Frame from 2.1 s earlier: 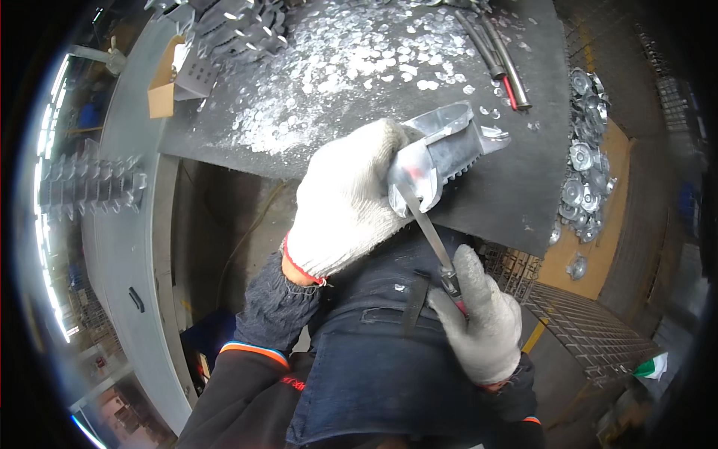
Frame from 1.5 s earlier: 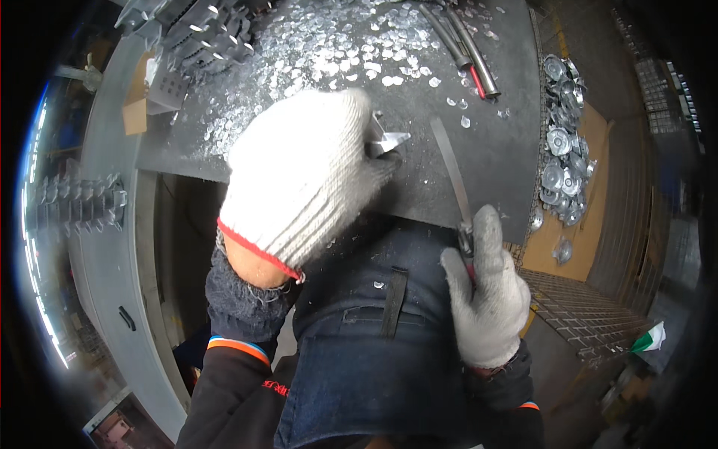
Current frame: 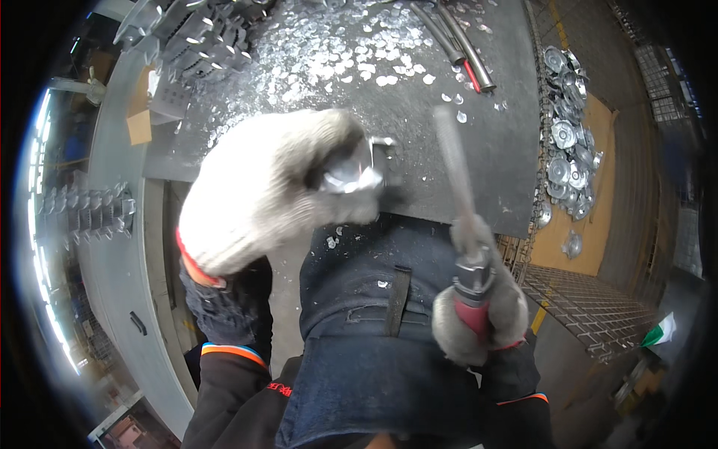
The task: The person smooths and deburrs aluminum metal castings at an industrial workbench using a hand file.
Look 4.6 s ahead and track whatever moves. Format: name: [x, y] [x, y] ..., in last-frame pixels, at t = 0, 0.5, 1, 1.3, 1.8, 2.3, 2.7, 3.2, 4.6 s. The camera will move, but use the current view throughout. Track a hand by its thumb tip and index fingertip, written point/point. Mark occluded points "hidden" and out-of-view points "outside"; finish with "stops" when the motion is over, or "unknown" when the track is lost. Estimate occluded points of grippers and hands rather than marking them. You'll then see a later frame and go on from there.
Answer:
round aluminum casting: [352, 166] [364, 169] [362, 174] [365, 172] [363, 181] [367, 177] [309, 158] [347, 171] [347, 166]
red-handled file tool: [471, 264] [448, 246] [442, 234] [438, 237] [421, 260] [393, 290] [427, 272] [431, 248] [422, 265]
left hand: [367, 206]/[354, 149] [363, 216]/[376, 127] [368, 229]/[382, 137] [368, 225]/[385, 137] [375, 211]/[379, 139] [373, 204]/[387, 139] [244, 109]/[273, 95] [288, 113]/[294, 93] [317, 121]/[307, 82]
right hand: [481, 287]/[431, 228] [434, 289]/[453, 217] [428, 269]/[444, 206] [425, 274]/[443, 210] [415, 318]/[421, 233] [396, 336]/[393, 261] [419, 318]/[429, 248] [420, 280]/[429, 225] [424, 310]/[418, 240]

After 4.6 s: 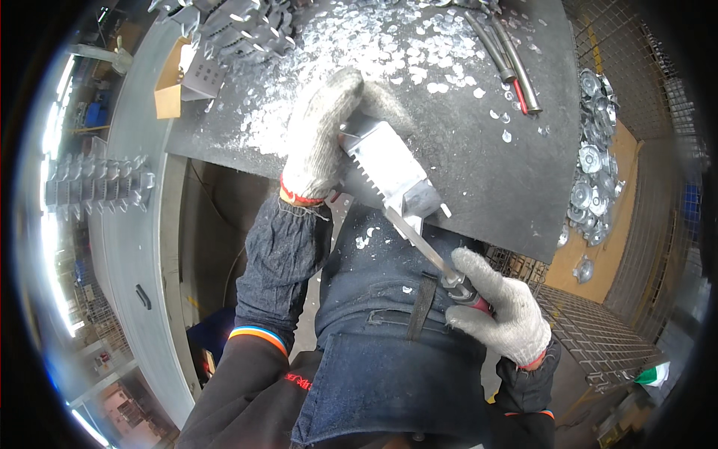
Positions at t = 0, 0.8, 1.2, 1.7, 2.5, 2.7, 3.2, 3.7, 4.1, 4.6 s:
round aluminum casting: [388, 171] [433, 179] [447, 161] [443, 171] [467, 175] [460, 164] [452, 156] [452, 147] [449, 146] [428, 156]
red-handled file tool: [451, 278] [507, 292] [493, 301] [456, 292] [474, 286] [485, 267] [505, 251] [495, 235] [488, 249] [477, 257]
left hand: [362, 121]/[356, 79] [393, 196]/[416, 133] [442, 202]/[414, 142] [445, 211]/[404, 158] [455, 218]/[441, 162] [446, 204]/[435, 164] [457, 170]/[417, 139] [455, 172]/[423, 131] [448, 171]/[415, 137] [424, 175]/[387, 151]
right hand: [446, 323]/[450, 253] [481, 338]/[509, 266] [470, 347]/[497, 274] [447, 342]/[458, 269] [449, 318]/[482, 259] [468, 286]/[484, 253] [482, 278]/[525, 227] [487, 280]/[506, 225] [467, 277]/[506, 218] [484, 293]/[468, 227]

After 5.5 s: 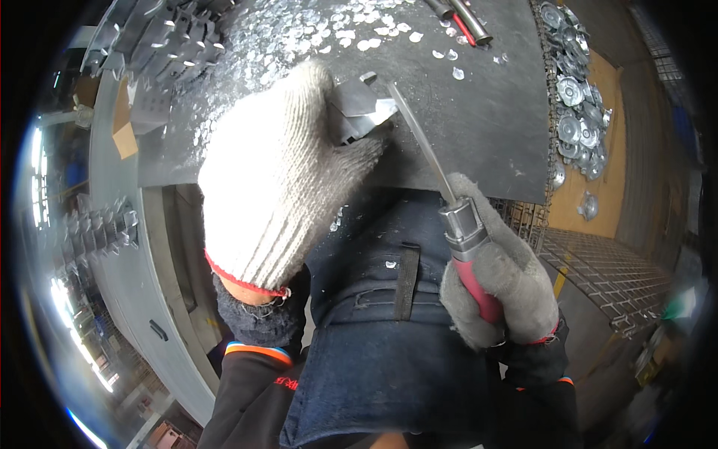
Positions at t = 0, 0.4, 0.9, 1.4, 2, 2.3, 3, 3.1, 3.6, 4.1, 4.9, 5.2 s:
round aluminum casting: [357, 110] [363, 111] [356, 114] [358, 117] [355, 152] [367, 187] [212, 161] [104, 186] [100, 152] [116, 163] stops
round aluminum casting: hidden hidden hidden hidden hidden hidden [115, 24] [115, 24] [115, 24] [115, 24] [144, 28] [339, 105]
red-handled file tool: [461, 222] [463, 217] [453, 224] [443, 227] [525, 236] [535, 269] [505, 154] [495, 137] [471, 111] [472, 105] [464, 124] [482, 104]
left hand: [366, 138]/[320, 114] [355, 141]/[312, 121] [356, 138]/[311, 120] [360, 148]/[312, 122] [343, 197]/[305, 149] [374, 239]/[313, 198] [244, 214]/[209, 174] [146, 231]/[111, 219] [112, 150]/[109, 147] [113, 110]/[96, 105] [155, 101]/[127, 86] [318, 145]/[312, 85]
right hand: [487, 257]/[449, 191] [504, 241]/[443, 195] [463, 258]/[447, 189] [483, 230]/[420, 198] [559, 232]/[473, 202] [547, 284]/[504, 230] [527, 147]/[492, 140] [516, 123]/[480, 131] [481, 108]/[463, 114] [482, 101]/[467, 119] [487, 135]/[458, 111] [528, 114]/[475, 90]

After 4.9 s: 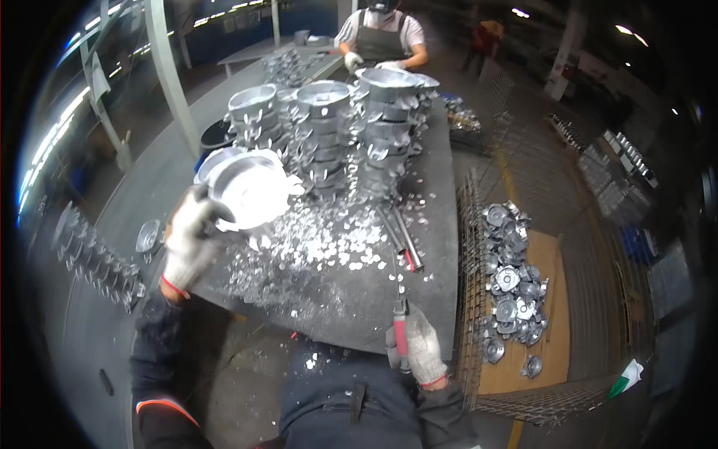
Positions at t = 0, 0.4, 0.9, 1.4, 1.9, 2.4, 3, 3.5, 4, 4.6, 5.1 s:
round aluminum casting: [249, 191] [336, 294] [345, 307] [342, 304] [352, 316] [358, 321] stops
red-handled file tool: [401, 312] [412, 300] [428, 303] [414, 343] [400, 359] [393, 347] [390, 343] [391, 335] [389, 332] [386, 331] [398, 352]
left hand: [234, 240]/[225, 219] [321, 312]/[322, 277] [344, 339]/[328, 308] [342, 342]/[326, 282] [352, 352]/[339, 308] [356, 358]/[340, 323] [353, 358]/[339, 331] [350, 365]/[340, 337] [350, 362]/[341, 338] [351, 360]/[340, 337] [360, 364]/[343, 335]
right hand: [411, 317]/[400, 304] [434, 304]/[411, 292] [443, 317]/[442, 289] [413, 357]/[428, 328] [409, 386]/[412, 356] [400, 385]/[403, 349] [400, 382]/[403, 347] [393, 372]/[400, 332] [391, 367]/[399, 330] [389, 363]/[398, 326] [405, 384]/[408, 349]

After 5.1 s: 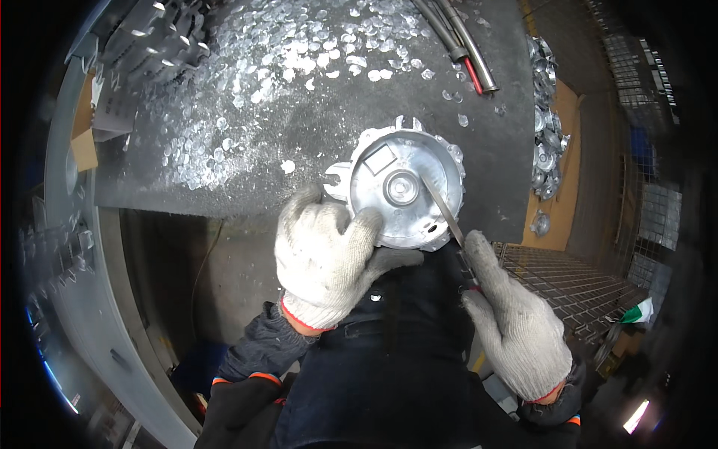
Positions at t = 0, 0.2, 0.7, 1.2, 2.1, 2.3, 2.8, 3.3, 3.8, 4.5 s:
red-handled file tool: [461, 245] [473, 250] [476, 251] [460, 237] [461, 217] [463, 216] [463, 255] [447, 231] [439, 232] [416, 225]
left hand: [398, 261]/[369, 219] [381, 265]/[380, 191] [397, 251]/[376, 204] [404, 256]/[379, 206] [387, 258]/[378, 200] [391, 260]/[380, 201] [372, 212]/[375, 178] [378, 239]/[354, 134] [368, 223]/[364, 137] [353, 210]/[374, 123]
right hand: [475, 303]/[476, 240] [485, 306]/[489, 243] [480, 307]/[486, 243] [474, 308]/[476, 243] [469, 284]/[476, 222] [471, 283]/[478, 222] [474, 315]/[474, 248] [487, 294]/[465, 237] [484, 291]/[454, 234] [464, 282]/[427, 232]

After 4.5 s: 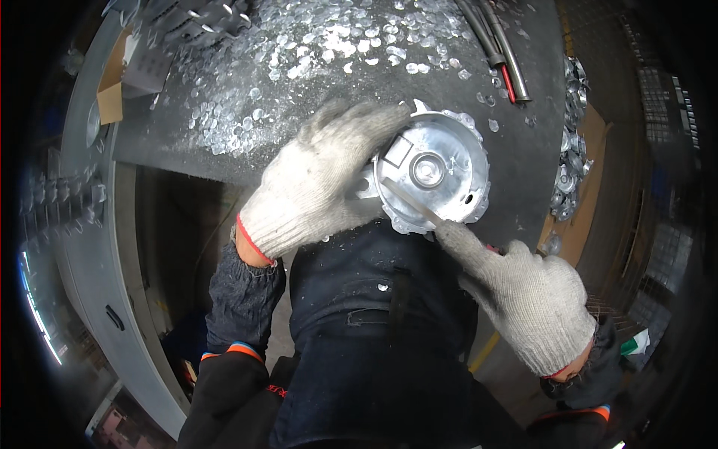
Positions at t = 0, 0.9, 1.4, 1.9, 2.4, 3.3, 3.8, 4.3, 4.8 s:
round aluminum casting: [430, 169] [414, 162] [408, 160] [415, 165] [413, 163] [415, 155] [388, 151] [381, 141] [391, 162]
red-handled file tool: [435, 220] [483, 242] [459, 217] [458, 220] [435, 237] [474, 203] [459, 207] [444, 210] [437, 207]
left hand: [374, 196]/[408, 113] [371, 194]/[402, 127] [373, 194]/[383, 94] [371, 206]/[397, 99] [361, 219]/[388, 98] [455, 239]/[448, 202] [358, 217]/[385, 201] [423, 215]/[410, 190] [395, 226]/[376, 203]
right hand: [474, 285]/[446, 229] [504, 306]/[493, 243] [501, 281]/[476, 219] [522, 266]/[469, 223] [460, 302]/[445, 244] [480, 264]/[481, 212] [473, 259]/[464, 211] [458, 265]/[447, 217] [463, 269]/[457, 218]

